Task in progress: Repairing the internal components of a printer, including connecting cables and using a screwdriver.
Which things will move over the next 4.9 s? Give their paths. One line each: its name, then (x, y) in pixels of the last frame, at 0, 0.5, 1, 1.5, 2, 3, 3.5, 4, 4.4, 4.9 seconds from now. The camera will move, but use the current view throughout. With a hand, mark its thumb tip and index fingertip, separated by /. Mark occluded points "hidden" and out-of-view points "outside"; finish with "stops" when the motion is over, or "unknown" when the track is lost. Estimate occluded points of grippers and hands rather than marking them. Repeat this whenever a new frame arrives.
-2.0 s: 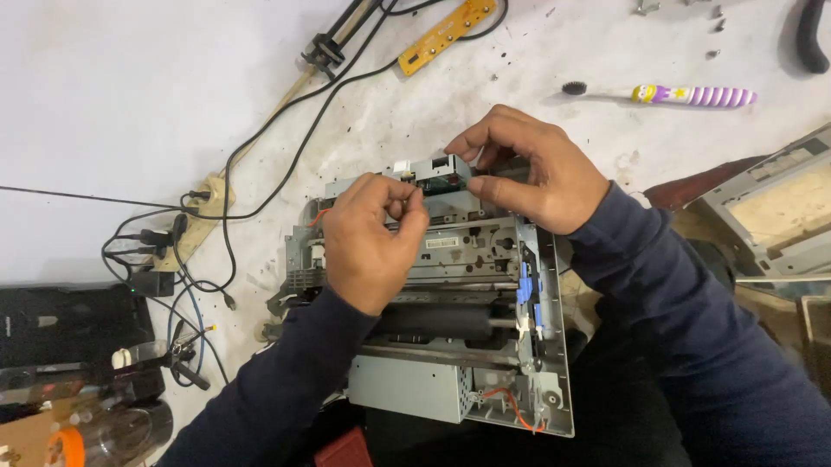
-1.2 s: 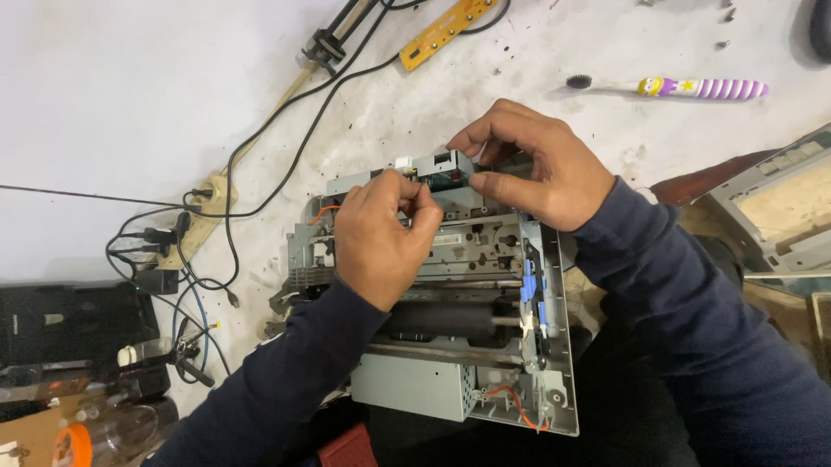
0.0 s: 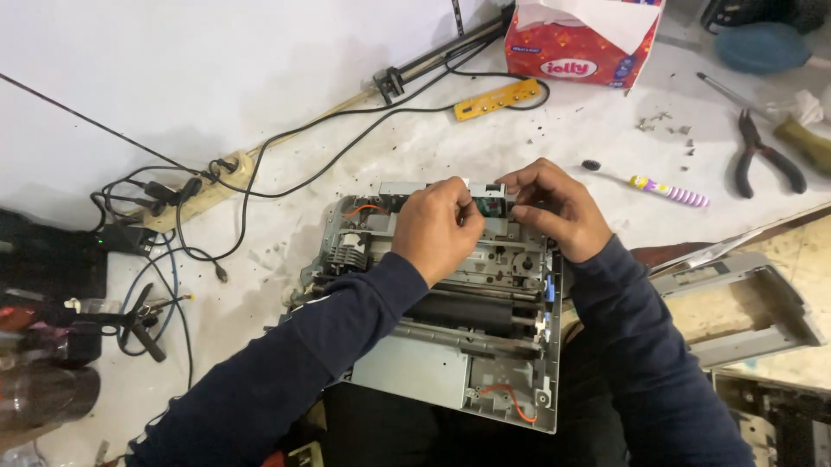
circuit board in metal bracket: (444, 192) (454, 191) (462, 189) (456, 203) (438, 212) (423, 216) (422, 218) (429, 210) (433, 208) (426, 220)
left hand: (469, 212)/(466, 214) (469, 211)/(467, 211) (470, 209)/(468, 211) (469, 210)/(475, 183) (471, 210)/(471, 183) (468, 223)/(472, 238) (475, 223)/(460, 242) (478, 220)/(477, 235) (479, 233)/(479, 246) (476, 227)/(475, 237)
right hand: (515, 211)/(510, 187) (514, 213)/(508, 187) (516, 214)/(510, 188) (519, 215)/(507, 191) (527, 209)/(508, 187) (533, 203)/(509, 179) (523, 200)/(521, 188) (516, 214)/(521, 212) (502, 227)/(499, 221) (493, 219)/(504, 226)

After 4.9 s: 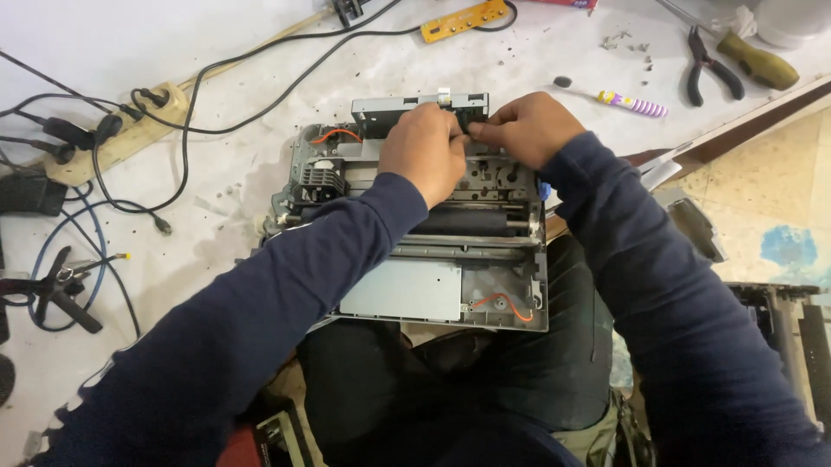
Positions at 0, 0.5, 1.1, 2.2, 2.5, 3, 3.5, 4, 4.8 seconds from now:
open grey printer chassis: (421, 221) (421, 221) (421, 221) (421, 221) (426, 220) (448, 191) stops
circuit board in metal bracket: (421, 109) (425, 106) (425, 103) (259, 52) (259, 52) (259, 52) (259, 52) (379, 77) (355, 81)
left hand: (459, 138)/(457, 151) (464, 139)/(451, 143) (469, 127)/(452, 143) (365, 81)/outside (245, 232)/(269, 224) (329, 299)/(343, 274) (329, 105)/(319, 45) (399, 64)/(409, 46) (393, 68)/(410, 67)
right hand: (474, 131)/(483, 141) (472, 131)/(483, 142) (473, 143)/(473, 142) (546, 260)/(601, 223) (574, 311)/(537, 285) (636, 188)/(582, 192) (516, 83)/(530, 92) (441, 91)/(461, 85) (456, 91)/(470, 91)

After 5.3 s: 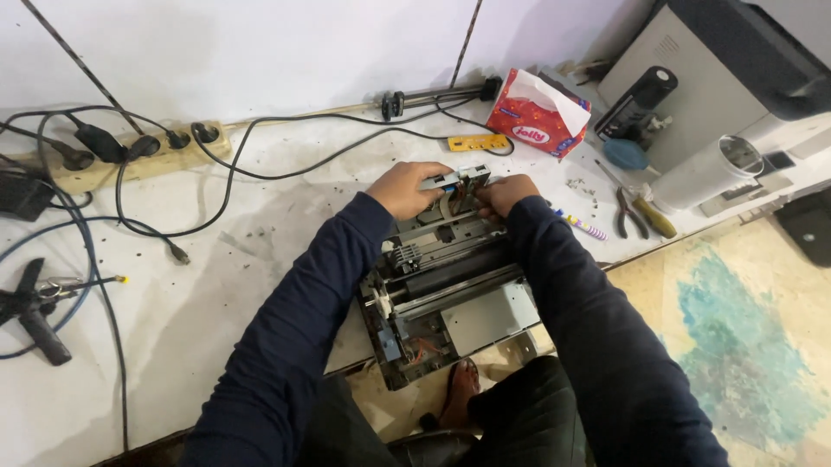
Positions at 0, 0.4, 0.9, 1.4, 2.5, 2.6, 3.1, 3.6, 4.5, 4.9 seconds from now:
left hand: (441, 186)/(450, 167) (432, 188)/(448, 170) (424, 190)/(449, 168) stops

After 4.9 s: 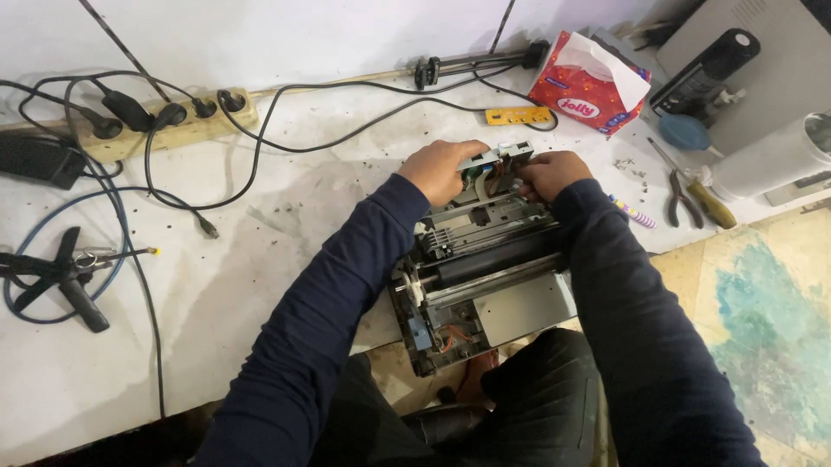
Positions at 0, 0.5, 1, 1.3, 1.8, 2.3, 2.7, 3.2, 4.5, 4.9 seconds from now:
open grey printer chassis: (480, 254) (480, 254) (480, 254) (480, 254) (480, 254) (480, 254) (480, 254) (504, 253) stops
left hand: (455, 167)/(486, 148) (454, 167)/(488, 147) (454, 167)/(487, 147) (453, 168)/(487, 146) (452, 167)/(490, 146) (454, 174)/(488, 151) (475, 183)/(485, 149) (492, 174)/(482, 158) (478, 188)/(478, 185) (489, 208)/(478, 212)
right hand: (523, 173)/(525, 167) (522, 171)/(526, 168) (524, 172)/(524, 167) (523, 169)/(524, 164) (525, 171)/(524, 166) (594, 184)/(590, 175) (611, 376)/(633, 363) (545, 388)/(581, 368) stops

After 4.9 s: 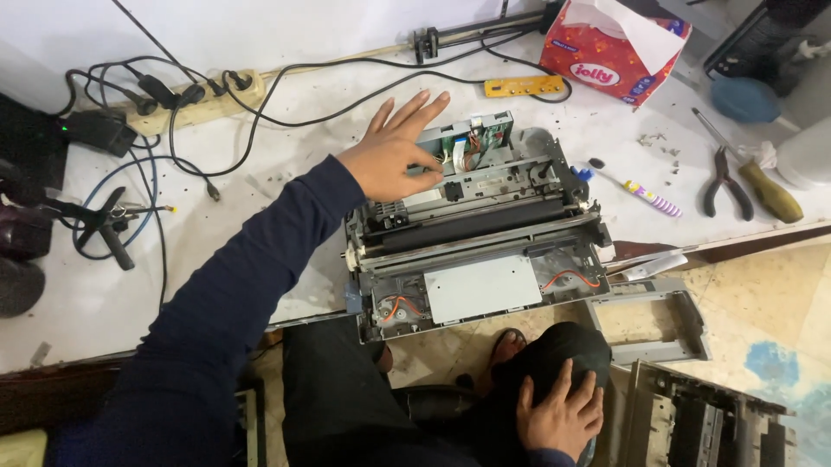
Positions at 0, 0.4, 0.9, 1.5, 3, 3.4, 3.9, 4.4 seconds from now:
left hand: (442, 178)/(440, 183) (465, 181)/(484, 148) (463, 158)/(478, 143) (352, 323)/(343, 297) (377, 320)/(322, 294) (384, 324)/(329, 294) (284, 305)/(266, 272) (279, 185)/(314, 157)
right hand: (528, 380)/(571, 363) (526, 381)/(571, 363) (529, 380)/(572, 361) (524, 373)/(565, 356) (519, 375)/(561, 355) (520, 375)/(562, 356) (424, 344)/(420, 319) (443, 336)/(449, 353)

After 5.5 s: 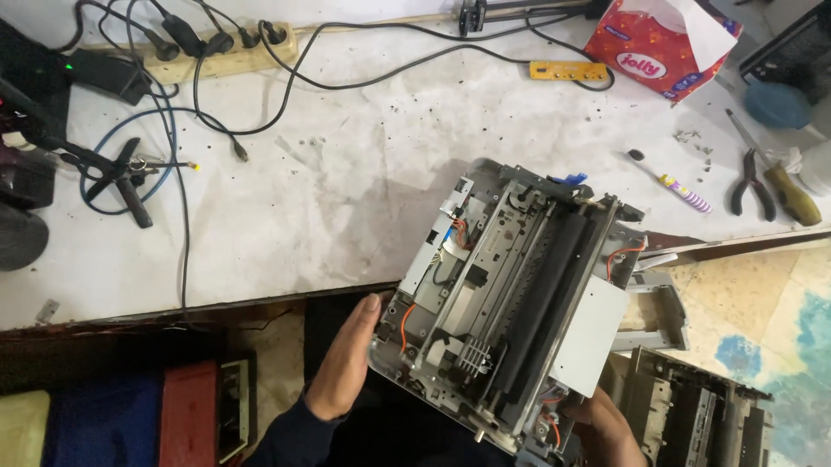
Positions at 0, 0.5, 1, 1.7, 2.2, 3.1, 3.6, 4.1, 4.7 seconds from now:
open grey printer chassis: (509, 311) (512, 312) (522, 297) (514, 248) (508, 194) (524, 183) (518, 177) stops
circuit board in metal bracket: (436, 239) (438, 246) (424, 283) (418, 280) (439, 243) (457, 242) (453, 237) (445, 250) (446, 252)
left hand: (376, 328)/(374, 286) (392, 319)/(401, 276) (420, 327)/(448, 333) (437, 320)/(454, 323) (464, 272)/(474, 258) (394, 228)/(396, 174) (415, 249)/(401, 160) (398, 234)/(404, 203) (398, 237)/(406, 210)
right hand: outside/(548, 412) outside/(560, 415) (638, 347)/(602, 311) (669, 340)/(588, 309) (689, 238)/(625, 191) (534, 263)/(605, 251) (511, 252)/(602, 240) (461, 264)/(470, 244) (457, 258)/(470, 244)

